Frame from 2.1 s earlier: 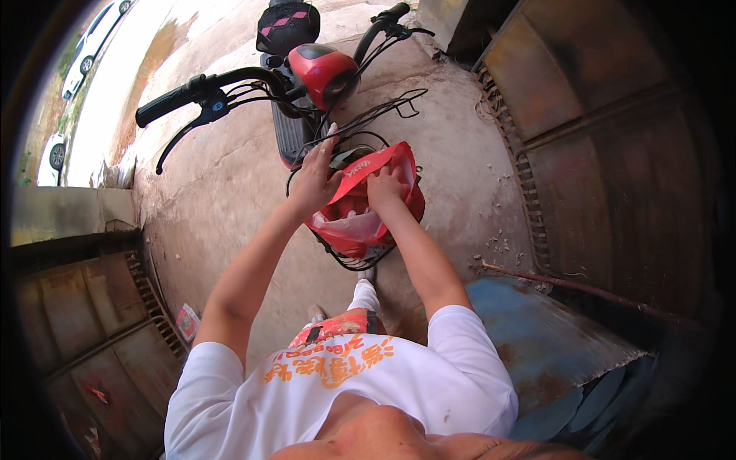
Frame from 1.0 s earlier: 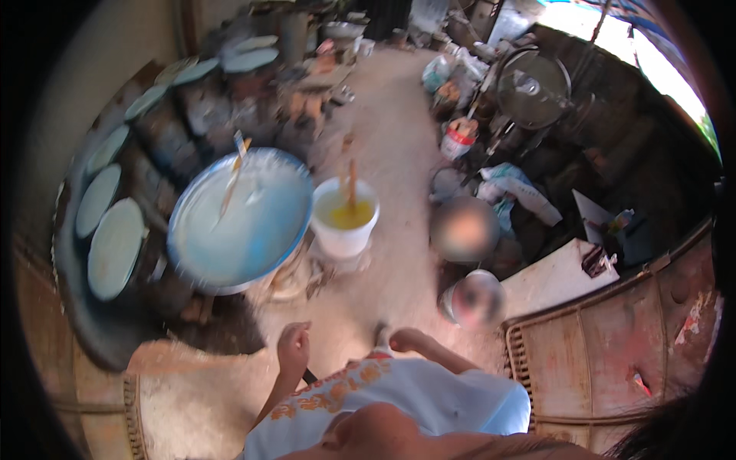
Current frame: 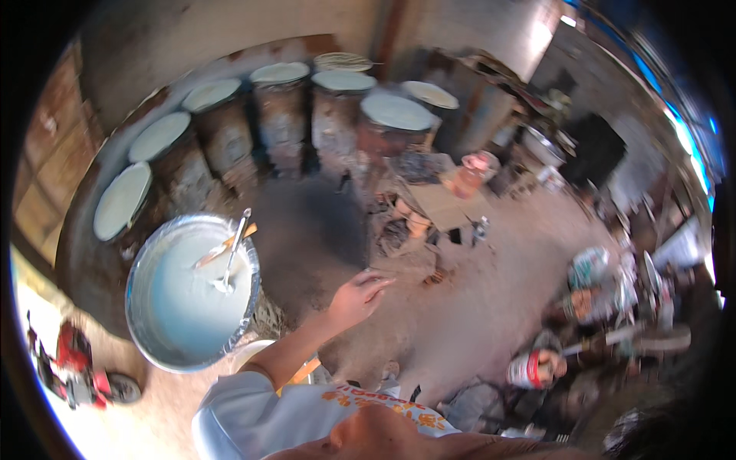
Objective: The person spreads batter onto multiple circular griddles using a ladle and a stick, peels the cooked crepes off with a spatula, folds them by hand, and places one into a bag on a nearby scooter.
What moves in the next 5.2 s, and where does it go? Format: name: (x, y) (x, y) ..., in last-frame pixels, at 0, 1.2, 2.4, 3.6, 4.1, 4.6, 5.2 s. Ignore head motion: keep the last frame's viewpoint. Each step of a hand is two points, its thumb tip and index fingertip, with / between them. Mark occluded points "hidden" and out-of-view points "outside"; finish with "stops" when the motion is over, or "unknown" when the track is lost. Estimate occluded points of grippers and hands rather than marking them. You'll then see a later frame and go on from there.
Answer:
golden-browned round crepe: (279, 74) (279, 74) (314, 52) (436, 98) (428, 91) stops
left hand: (379, 290)/(389, 279) (274, 82)/(276, 74) (318, 22)/(316, 21) (341, 71)/(341, 71) (207, 104)/(202, 102) (187, 111)/(177, 107) (187, 94)/(185, 97)
right hand: (446, 422)/(448, 425) (307, 102)/(306, 102) (336, 64)/(338, 63) (437, 104)/(439, 105) (280, 89)/(278, 89) (227, 84)/(226, 80) (213, 81)/(210, 79)

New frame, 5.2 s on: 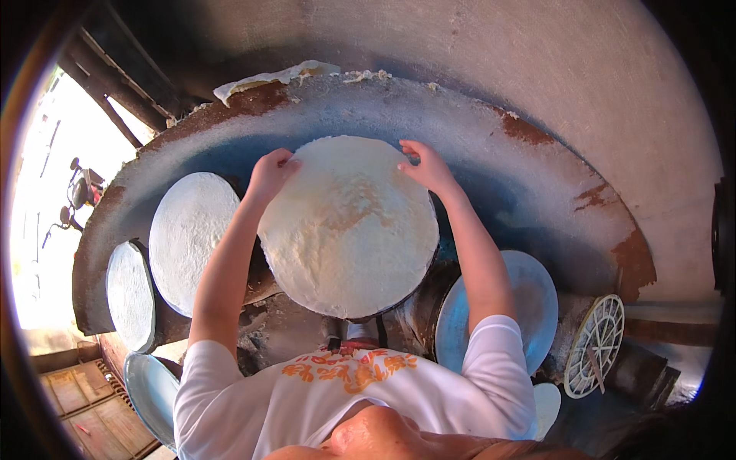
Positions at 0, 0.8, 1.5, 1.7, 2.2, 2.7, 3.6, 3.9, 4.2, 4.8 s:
round crepe with a browned center: (347, 225) (327, 277) outside outside outside stops
pale round crepe: (130, 296) (130, 296) (130, 296) (130, 296) (130, 296) (130, 296) (134, 317) (127, 320) (110, 314) (121, 340)
left hand: (299, 166)/(294, 165) (249, 224)/(249, 218) outside outside outside (436, 449)/(443, 441) (162, 346)/(160, 340) (139, 340)/(137, 342) (124, 348)/(122, 349) (143, 403)/(137, 398)
right hand: (400, 165)/(406, 142) (423, 250)/(429, 240) outside outside outside (516, 456)/(522, 449) (219, 365)/(218, 361) (211, 344)/(210, 342) (130, 289)/(141, 272) (103, 329)/(91, 319)

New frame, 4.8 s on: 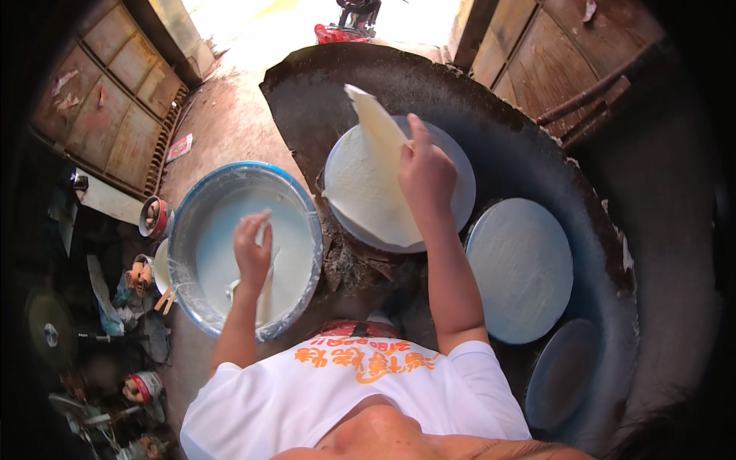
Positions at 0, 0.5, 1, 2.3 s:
pale round crepe: (375, 172) (396, 319) outside hidden
left hand: (269, 228)/(269, 215) (358, 198)/(374, 178) outside (351, 457)/(365, 451)
right hand: (409, 149)/(417, 121) outside/(457, 453) outside outside

